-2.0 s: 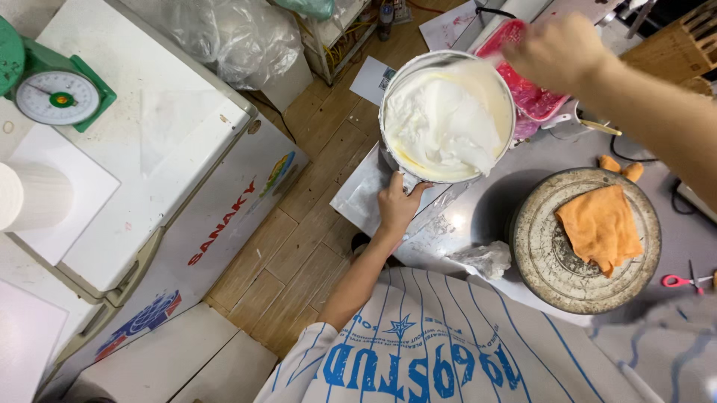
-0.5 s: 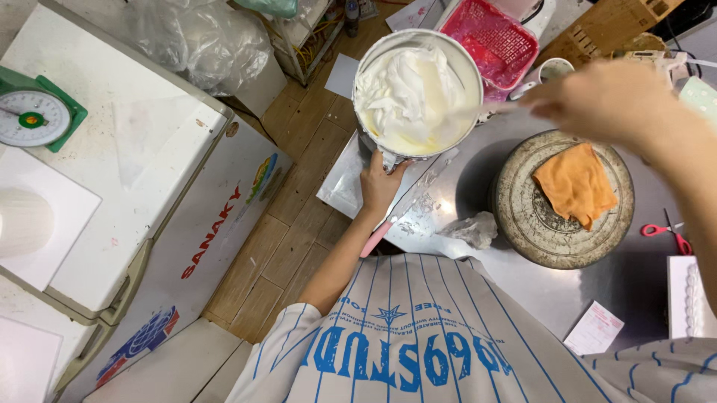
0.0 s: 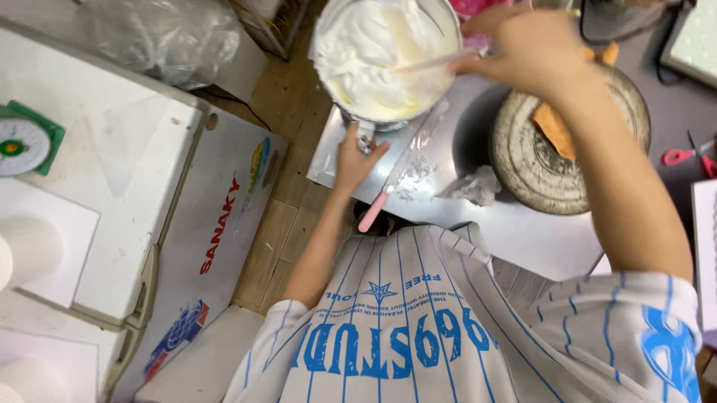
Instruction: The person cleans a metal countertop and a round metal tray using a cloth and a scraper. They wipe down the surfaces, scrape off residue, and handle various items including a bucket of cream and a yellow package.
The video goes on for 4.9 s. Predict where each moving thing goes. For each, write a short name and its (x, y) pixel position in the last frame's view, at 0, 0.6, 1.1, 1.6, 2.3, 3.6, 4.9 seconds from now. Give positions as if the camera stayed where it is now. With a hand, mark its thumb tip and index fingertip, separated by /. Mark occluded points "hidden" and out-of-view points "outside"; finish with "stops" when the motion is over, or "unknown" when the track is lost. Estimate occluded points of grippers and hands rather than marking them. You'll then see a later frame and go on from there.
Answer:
metal bowl of whipped cream: (387, 58) (314, 99) stops
pale pink mixing spatula: (431, 63) (320, 65) stops
orange wiping cloth: (552, 129) (552, 129) (552, 83) (467, 189) (457, 199) (491, 142) (574, 151)
crumpled whitish plastic bag: (474, 187) (474, 187) (474, 187) (474, 187) (474, 187) (401, 203) (289, 60)
left hand: (385, 144)/(370, 130) (363, 198)/(360, 191) (427, 191)/(422, 168) (475, 192)/(464, 159) (472, 194)/(437, 156) (392, 211)/(367, 186) (332, 227)/(368, 182)
right hand: (460, 78)/(472, 44) (571, 199)/(577, 186) (506, 83)/(533, 54) (475, 177)/(476, 154) (481, 161)/(446, 156) (420, 223)/(427, 175) (560, 154)/(573, 147)

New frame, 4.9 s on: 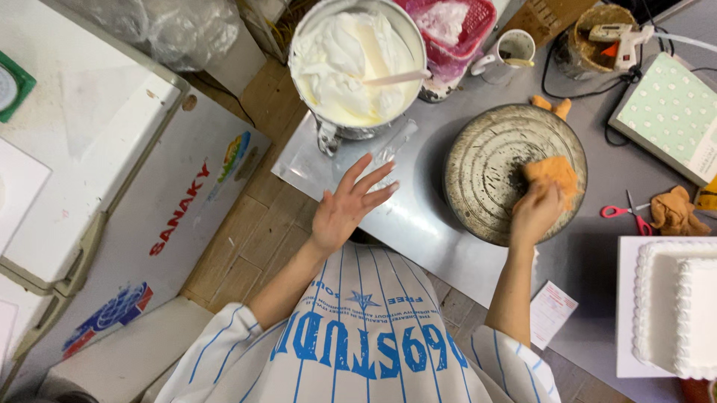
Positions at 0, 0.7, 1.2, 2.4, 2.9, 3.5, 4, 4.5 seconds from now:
metal bowl of whipped cream: (357, 67) (357, 67) (357, 67) (357, 67) (228, 84) (209, 79) (236, 68) (255, 73)
orange wiping cloth: (552, 179) (456, 205) (480, 151) (341, 183) stops
long pink-handled palette knife: (390, 148) (390, 148) (390, 148) (380, 114) (253, 125) (276, 107) (367, 175) (293, 87)
left hand: (325, 191)/(369, 156) (472, 263)/(469, 200) (357, 229)/(336, 202) (373, 227)/(361, 207) (264, 151)/(247, 146) (281, 160)/(277, 156) (286, 154)/(283, 149) (291, 157)/(287, 153)
right hand: (538, 181)/(548, 178) (488, 183)/(460, 182) (489, 162)/(491, 116) (349, 216)/(342, 205) (336, 178)/(334, 170) (335, 166)/(341, 159) (402, 248)/(409, 241) (333, 156)/(330, 164)

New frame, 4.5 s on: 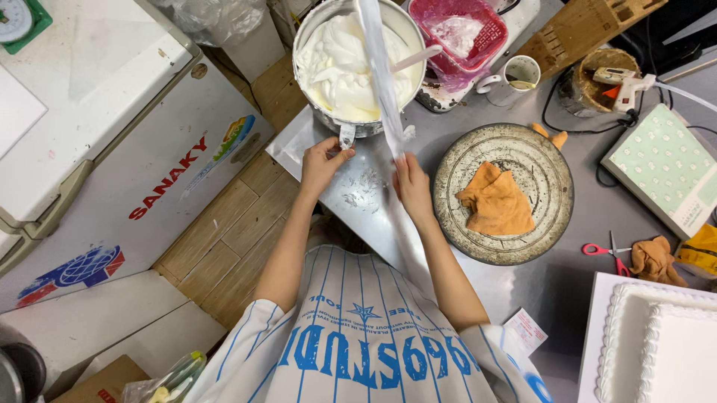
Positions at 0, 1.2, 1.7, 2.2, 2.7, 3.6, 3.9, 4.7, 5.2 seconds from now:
metal bowl of whipped cream: (358, 64) (358, 67) (367, 73) (363, 58) (402, 63) stops
long pink-handled palette knife: (383, 84) (402, 229) (418, 206) (437, 198) (439, 174) (477, 189) (483, 188) stops
left hand: (353, 152)/(349, 147) (348, 154)/(344, 148) (353, 156)/(350, 149) (307, 116)/(302, 106) (442, 201)/(429, 166) (403, 219)/(406, 197) (401, 222)/(406, 207) (423, 239)/(425, 231) (415, 241)/(418, 233)
right hand: (399, 159)/(391, 166) (413, 287)/(415, 268) (413, 274)/(419, 252) (420, 251)/(431, 232) (407, 232)/(422, 216) (418, 246)/(423, 226) (572, 86)/(611, 79) (558, 85)/(594, 77) (527, 127)/(522, 126)

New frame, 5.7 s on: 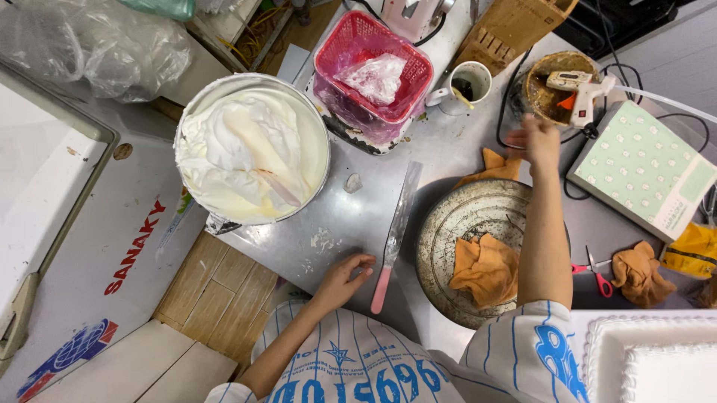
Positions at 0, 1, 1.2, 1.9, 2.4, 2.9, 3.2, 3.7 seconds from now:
small dark piping tip: hidden hidden hidden (471, 267) (514, 234) (421, 203) (296, 123) (296, 123)
left hand: (371, 271)/(374, 259) (372, 291)/(376, 276) (360, 285)/(363, 288) (310, 300)/(317, 288) (309, 292)/(314, 280) (310, 287)/(314, 276) (301, 288)/(305, 277) (347, 264)/(354, 253)
right hand: (528, 116)/(521, 126) (485, 183)/(496, 161) (447, 236)/(443, 221) (398, 282)/(408, 255) (465, 225)/(480, 212) (412, 212)/(416, 198) (410, 107)/(405, 98) (445, 252)/(478, 232)

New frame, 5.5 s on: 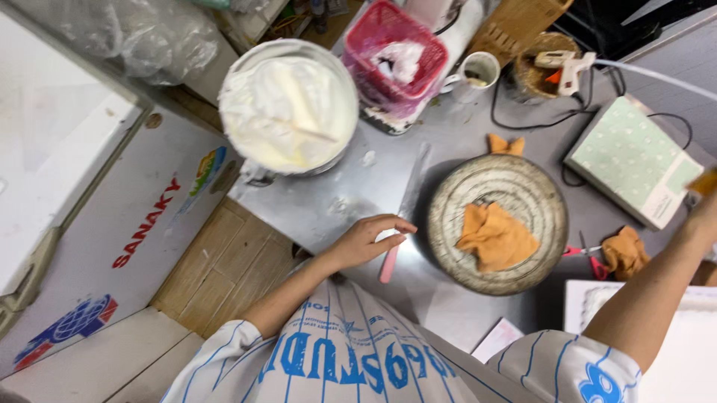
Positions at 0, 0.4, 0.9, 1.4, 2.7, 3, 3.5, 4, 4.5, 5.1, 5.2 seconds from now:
yellow tissue pack: hidden (272, 353) (253, 332) (300, 278) (506, 235) stops
beige paper tissue: hidden hidden hidden (402, 244) (376, 257) (382, 128) (367, 95) (301, 149) (270, 186) (267, 187) (266, 191)
left hand: (402, 241)/(413, 230) (338, 259)/(369, 223) (308, 241)/(340, 238) (306, 225)/(342, 224) (364, 234)/(375, 238) (288, 221)/(293, 195) (249, 247)/(239, 227) (239, 227)/(242, 208) (238, 184)/(253, 175) (241, 200)/(249, 195) (239, 202)/(247, 196)

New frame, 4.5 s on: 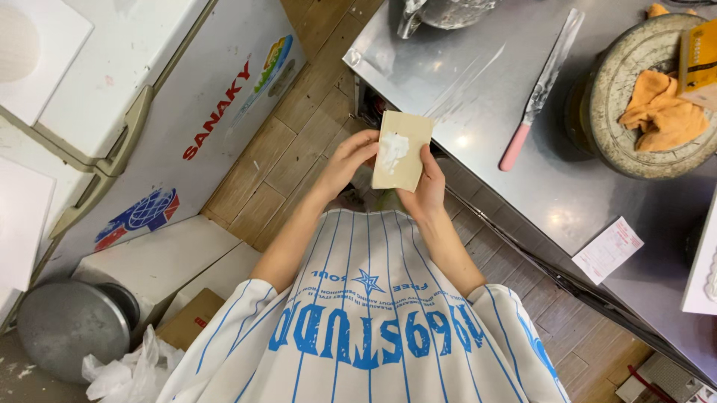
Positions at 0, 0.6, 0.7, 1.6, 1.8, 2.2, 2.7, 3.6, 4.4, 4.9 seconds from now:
beige paper tissue: (401, 150) (405, 150) (398, 155) (448, 148) (420, 173) (426, 193) (432, 193) (436, 183) (510, 154) (452, 190)
left hand: (375, 145)/(387, 138) (386, 160)/(392, 156) (382, 162)/(387, 157) (388, 186)/(394, 173) (389, 186)/(396, 174) (407, 181)/(417, 174) (408, 192)/(419, 194) (389, 219)/(393, 205) (366, 230)/(366, 217) (369, 230)/(370, 216)
right hand: (427, 147)/(405, 134) (440, 157)/(396, 144) (414, 152)/(387, 144) (459, 158)/(456, 136) (428, 189)/(427, 166) (438, 192)/(431, 182) (451, 210)/(447, 187) (445, 196)/(446, 179) (512, 164)/(507, 155) (459, 209)/(457, 197)

